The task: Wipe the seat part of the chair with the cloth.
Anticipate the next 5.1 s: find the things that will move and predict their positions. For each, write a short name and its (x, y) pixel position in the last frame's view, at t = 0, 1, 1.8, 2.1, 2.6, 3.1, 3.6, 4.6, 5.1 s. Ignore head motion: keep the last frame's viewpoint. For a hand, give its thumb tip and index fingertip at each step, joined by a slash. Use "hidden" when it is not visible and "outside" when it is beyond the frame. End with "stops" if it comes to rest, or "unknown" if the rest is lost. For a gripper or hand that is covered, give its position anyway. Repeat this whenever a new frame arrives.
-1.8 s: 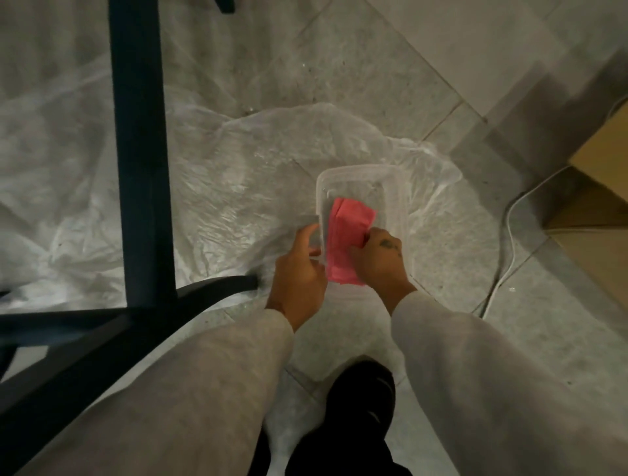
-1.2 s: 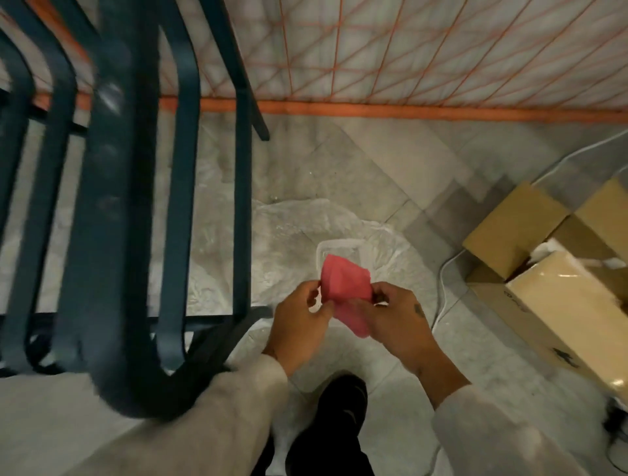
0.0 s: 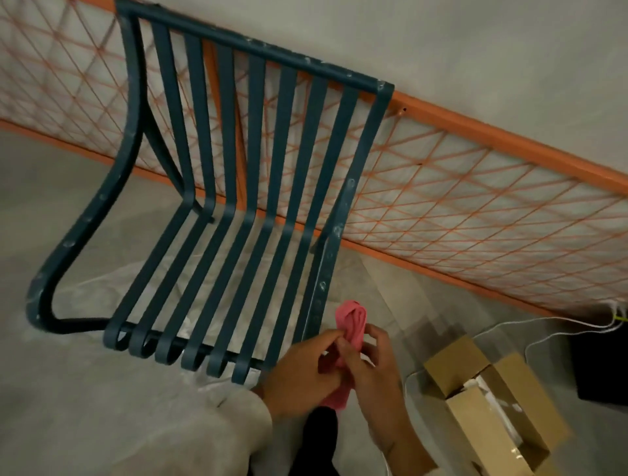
pink cloth: (344, 348) (315, 314) (321, 321) (347, 336) (324, 282) (319, 287) (318, 296) (308, 319) (306, 328)
left hand: (351, 365)/(364, 341) (314, 355)/(307, 328) (314, 355)/(307, 327) (315, 344)/(305, 317) (315, 317)/(314, 294) (317, 316)/(314, 295) (317, 315)/(316, 296) (316, 350)/(311, 332) (314, 354)/(308, 344)
right hand: (340, 338)/(350, 323) (332, 343)/(321, 320) (338, 347)/(326, 324) (350, 331)/(339, 319) (333, 296)/(324, 273) (336, 311)/(320, 289) (332, 318)/(316, 297) (336, 342)/(306, 322) (333, 345)/(302, 333)

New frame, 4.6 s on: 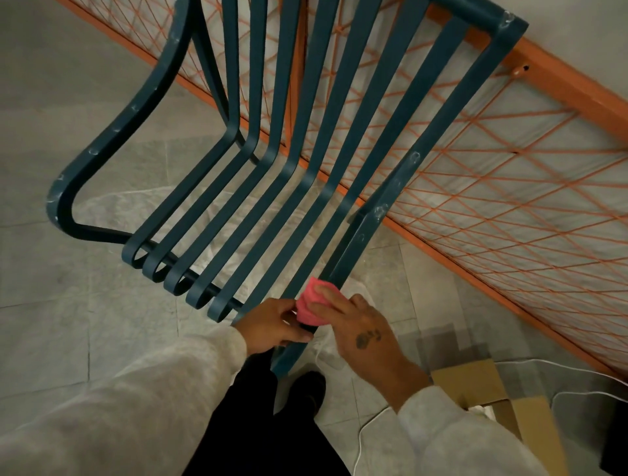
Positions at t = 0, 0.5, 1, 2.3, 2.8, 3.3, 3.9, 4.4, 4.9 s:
pink cloth: (315, 302) (310, 311) (304, 325) (348, 263) (351, 266) (379, 249) (375, 224) (383, 218) (374, 224)
left hand: (313, 340)/(314, 317) (309, 343)/(308, 329) (296, 358)/(297, 346) (341, 279)/(344, 260) (343, 277)/(346, 257) (364, 266)/(355, 234) (373, 245)/(365, 240) (374, 246)/(366, 232) (372, 247)/(367, 244)
right hand: (338, 337)/(311, 305) (334, 340)/(303, 316) (326, 362)/(293, 334) (356, 283)/(347, 258) (363, 284)/(353, 260) (389, 255)/(380, 228) (392, 249)/(380, 220) (400, 238)/(385, 209) (386, 241)/(376, 216)

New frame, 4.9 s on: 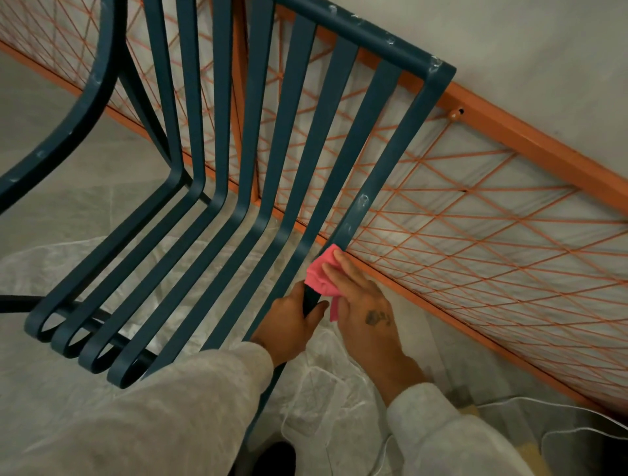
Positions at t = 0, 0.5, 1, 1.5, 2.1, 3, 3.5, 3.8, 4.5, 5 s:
pink cloth: (325, 274) (360, 331) (381, 355) (372, 354) (380, 340) (443, 305) (422, 317) (444, 312) (438, 341) (433, 359)
left hand: (325, 300)/(319, 297) (323, 306)/(314, 271) (398, 315)/(380, 309) (359, 299)/(360, 306) (349, 286)/(354, 293) (439, 323)/(455, 271) (441, 273)/(427, 293) (417, 275)/(422, 283) (406, 322)/(433, 322) (418, 329)/(412, 326)
right hand: (339, 293)/(326, 265) (359, 318)/(365, 289) (393, 329)/(368, 306) (392, 337)/(383, 317) (402, 372)/(417, 347) (453, 323)/(459, 288) (410, 340)/(441, 320) (481, 322)/(500, 326) (490, 354)/(497, 347) (500, 376)/(499, 371)

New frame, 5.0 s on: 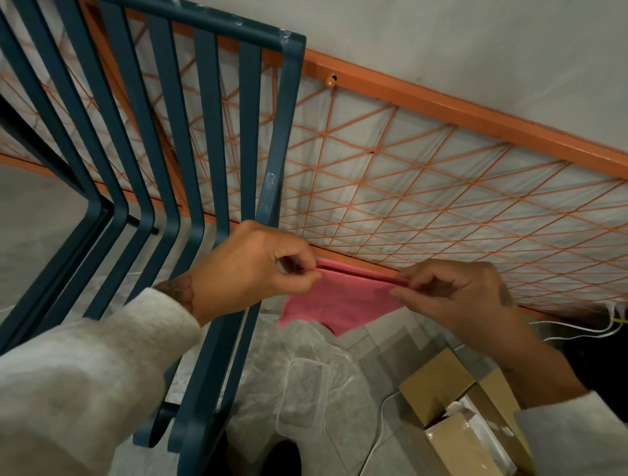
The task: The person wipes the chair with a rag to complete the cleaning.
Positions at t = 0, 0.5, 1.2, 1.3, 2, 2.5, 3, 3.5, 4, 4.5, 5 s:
pink cloth: (341, 296) (343, 277) (334, 296) (333, 294) (341, 278) (385, 228) (352, 287) (338, 278) (315, 242) (200, 218) (146, 210)
left hand: (320, 273)/(317, 273) (315, 247)/(311, 240) (333, 283)/(347, 283) (335, 292)/(349, 284) (335, 296)/(329, 234) (356, 293)/(364, 282) (363, 283)/(372, 262) (358, 263)/(362, 236) (357, 157)/(340, 143) (165, 26)/(188, 123) (144, 186)/(162, 186)
right hand: (396, 292)/(403, 291) (396, 268)/(394, 262) (345, 292)/(325, 295) (342, 292)/(325, 299) (352, 265)/(348, 249) (452, 136)/(453, 109) (354, 294)/(346, 302) (344, 288)/(340, 253) (385, 205)/(317, 217) (206, 197)/(209, 169) (144, 193)/(173, 171)

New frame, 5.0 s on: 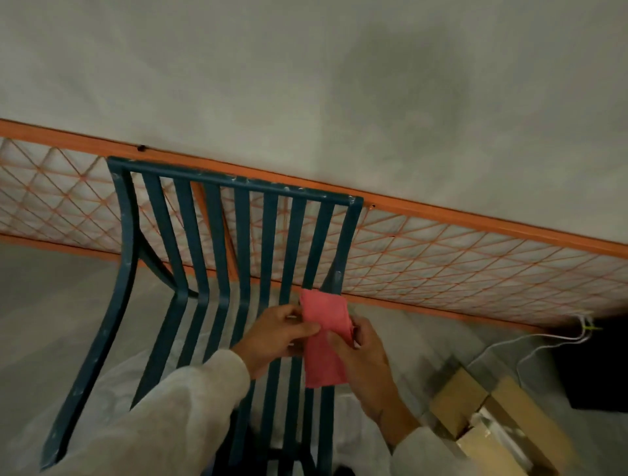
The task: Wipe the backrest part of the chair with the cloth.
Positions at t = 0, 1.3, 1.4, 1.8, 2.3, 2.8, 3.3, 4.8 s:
pink cloth: (326, 337) (337, 297) (340, 278) (333, 316) (336, 298) (340, 273) (336, 291) (359, 206)
left hand: (323, 325)/(320, 317) (332, 275)/(340, 261) (329, 273)/(340, 261) (328, 282)/(335, 263) (327, 278)/(337, 267) (328, 273)/(335, 262) (327, 275)/(336, 267) (301, 190)/(304, 185)
right hand: (328, 330)/(337, 315) (336, 303)/(337, 289) (338, 283)/(340, 270) (332, 328)/(331, 313) (335, 306)/(335, 292) (338, 281)/(339, 267) (334, 296)/(334, 286) (360, 204)/(362, 189)

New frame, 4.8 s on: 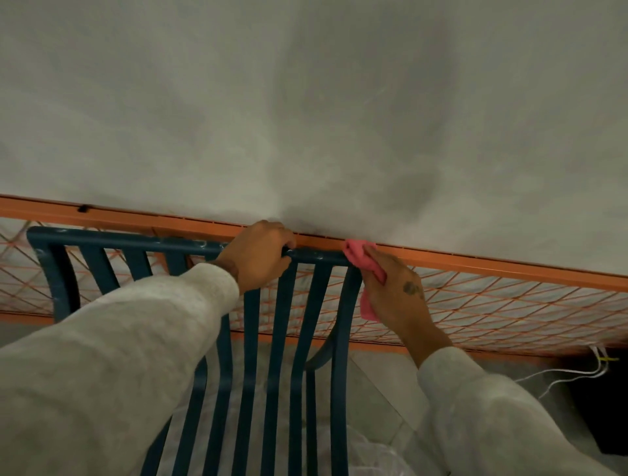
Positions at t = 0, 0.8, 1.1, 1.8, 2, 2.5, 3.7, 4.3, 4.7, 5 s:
pink cloth: (364, 267) (320, 259) (317, 260) (317, 260) (306, 259) (285, 260) (314, 259) (311, 260) (265, 256) (310, 259)
left hand: (289, 254)/(293, 245) (290, 254)/(295, 242) (290, 255)/(293, 244) (252, 262)/(259, 244) (219, 257)/(226, 254) (215, 253)/(227, 247) (217, 253)/(228, 241) stops
right hand: (366, 265)/(365, 245) (321, 274)/(316, 237) (316, 276)/(312, 241) (325, 264)/(317, 241) (315, 238)/(310, 234) (297, 266)/(284, 248) (311, 236)/(314, 239) (314, 250)/(308, 241) (274, 258)/(256, 238) (307, 261)/(304, 235)

